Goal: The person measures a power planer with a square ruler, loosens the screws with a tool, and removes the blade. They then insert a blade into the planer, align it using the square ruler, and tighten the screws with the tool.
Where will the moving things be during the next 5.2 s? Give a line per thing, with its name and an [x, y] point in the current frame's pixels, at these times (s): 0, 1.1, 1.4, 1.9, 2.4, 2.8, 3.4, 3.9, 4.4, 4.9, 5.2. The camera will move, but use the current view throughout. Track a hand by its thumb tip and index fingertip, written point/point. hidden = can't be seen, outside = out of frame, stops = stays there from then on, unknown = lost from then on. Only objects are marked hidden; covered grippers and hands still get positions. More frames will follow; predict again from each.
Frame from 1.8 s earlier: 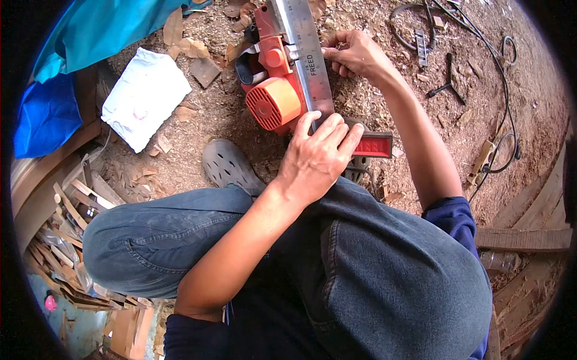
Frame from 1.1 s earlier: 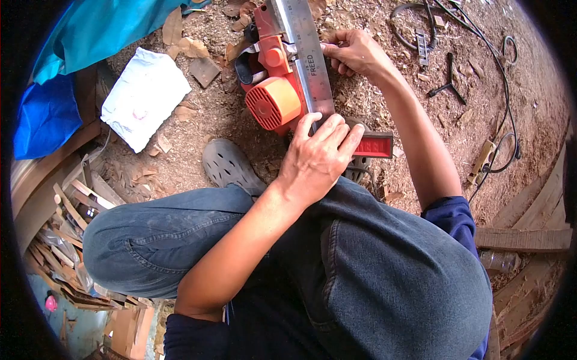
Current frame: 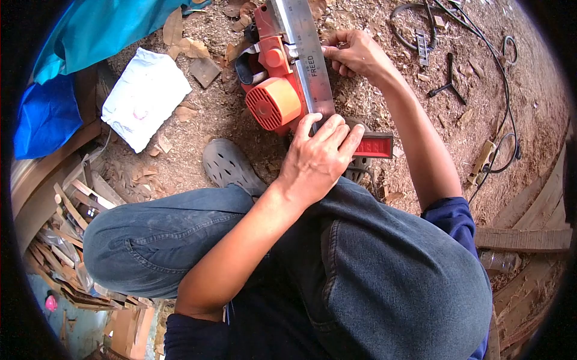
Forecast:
steel square ruler with red handle: [317, 84] [391, 44] [384, 39] [381, 35] stops
black Y-shaped socket wrench: [451, 84] [451, 84] [451, 84] [449, 80] [478, 93] [407, 78] [358, 61] [365, 60] [361, 62] [355, 63] [356, 62]
left hand: [346, 159]/[358, 126] [382, 121]/[408, 82] [314, 51]/outside [257, 43]/[238, 28] [285, 54]/[265, 28] [280, 45]/[266, 28] [272, 43]/[266, 29] stops
right hand: [320, 50]/[323, 53] [406, 103]/[405, 98] [414, 81]/[416, 79] [452, 78]/[458, 81] [480, 99]/[475, 86] [397, 72]/[385, 81] [348, 57]/[347, 65] [354, 56]/[350, 61] [350, 61]/[347, 55] [345, 63]/[344, 56] [344, 62]/[345, 56]

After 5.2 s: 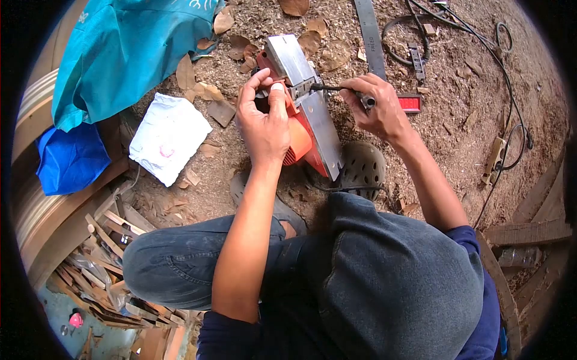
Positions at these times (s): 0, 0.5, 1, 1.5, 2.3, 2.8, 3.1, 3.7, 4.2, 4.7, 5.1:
orange power planer: [300, 108] [301, 107] [302, 107] [303, 108] [304, 109] [304, 109] [304, 109] [303, 107] [290, 98] stops
black Y-shaped socket wrench: [354, 91] [355, 86] [355, 85] [356, 88] [339, 101] [340, 102] [338, 100] [337, 96] [358, 102] [358, 106] [368, 116]
left hand: [277, 85]/[270, 74] [277, 85]/[271, 74] [278, 87]/[271, 76] [279, 89]/[272, 76] [279, 88]/[271, 77] [280, 88]/[272, 77] [276, 88]/[269, 76] [275, 89]/[266, 75] [402, 112]/[394, 85] [393, 110]/[390, 92] [392, 109]/[397, 99]
right hand: [344, 93]/[344, 87] [344, 88]/[345, 91] [338, 84]/[343, 100] [341, 86]/[339, 102] [334, 106]/[332, 100] [330, 104]/[333, 96] [323, 100]/[337, 105] [321, 96]/[338, 107] [328, 113]/[329, 87] [344, 123]/[346, 94] [353, 132]/[356, 106]

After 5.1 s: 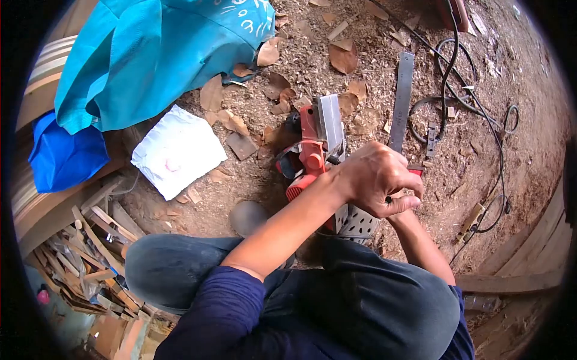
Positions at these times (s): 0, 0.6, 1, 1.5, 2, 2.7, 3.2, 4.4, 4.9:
orange power planer: [316, 155] [316, 155] [316, 155] [316, 155] [316, 155] [316, 155] [316, 155] [316, 155] [324, 168]
black Y-shaped socket wrench: [383, 193] [384, 196] [359, 159] [352, 153] [353, 157] hidden hidden hidden [409, 210]
left hand: [407, 203]/[414, 196] [413, 204]/[420, 189] [412, 206]/[423, 198] [410, 187]/[415, 174] [427, 191]/[413, 184] [421, 179]/[415, 172] [409, 204]/[410, 190] [431, 208]/[436, 188] [339, 127]/[327, 101]
right hand: [361, 192]/[367, 167] [361, 192]/[365, 168] [359, 174]/[365, 148] [358, 166]/[363, 142] [354, 174]/[359, 152] [348, 170]/[353, 151] [344, 170]/[353, 151] [373, 191]/[381, 176] [417, 202]/[419, 190]

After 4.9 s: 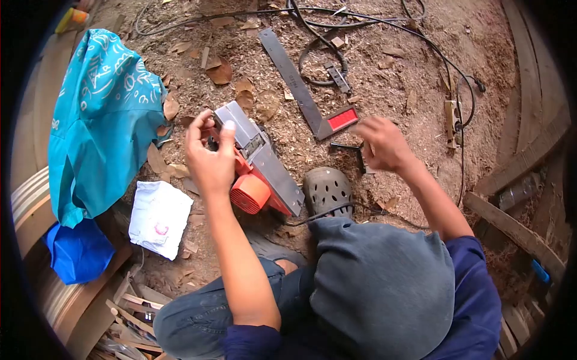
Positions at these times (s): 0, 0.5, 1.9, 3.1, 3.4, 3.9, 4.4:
small dark bolt: hidden [351, 92] [254, 142] [253, 144] [254, 145] [252, 143] hidden
left hand: [228, 123]/[210, 112] [241, 153]/[212, 122] stops
right hand: [366, 137]/[357, 126] [351, 94]/[354, 89] [264, 146]/[257, 133] [262, 148]/[257, 142] [263, 146]/[256, 139] [257, 147]/[257, 141] [256, 142]/[262, 137]

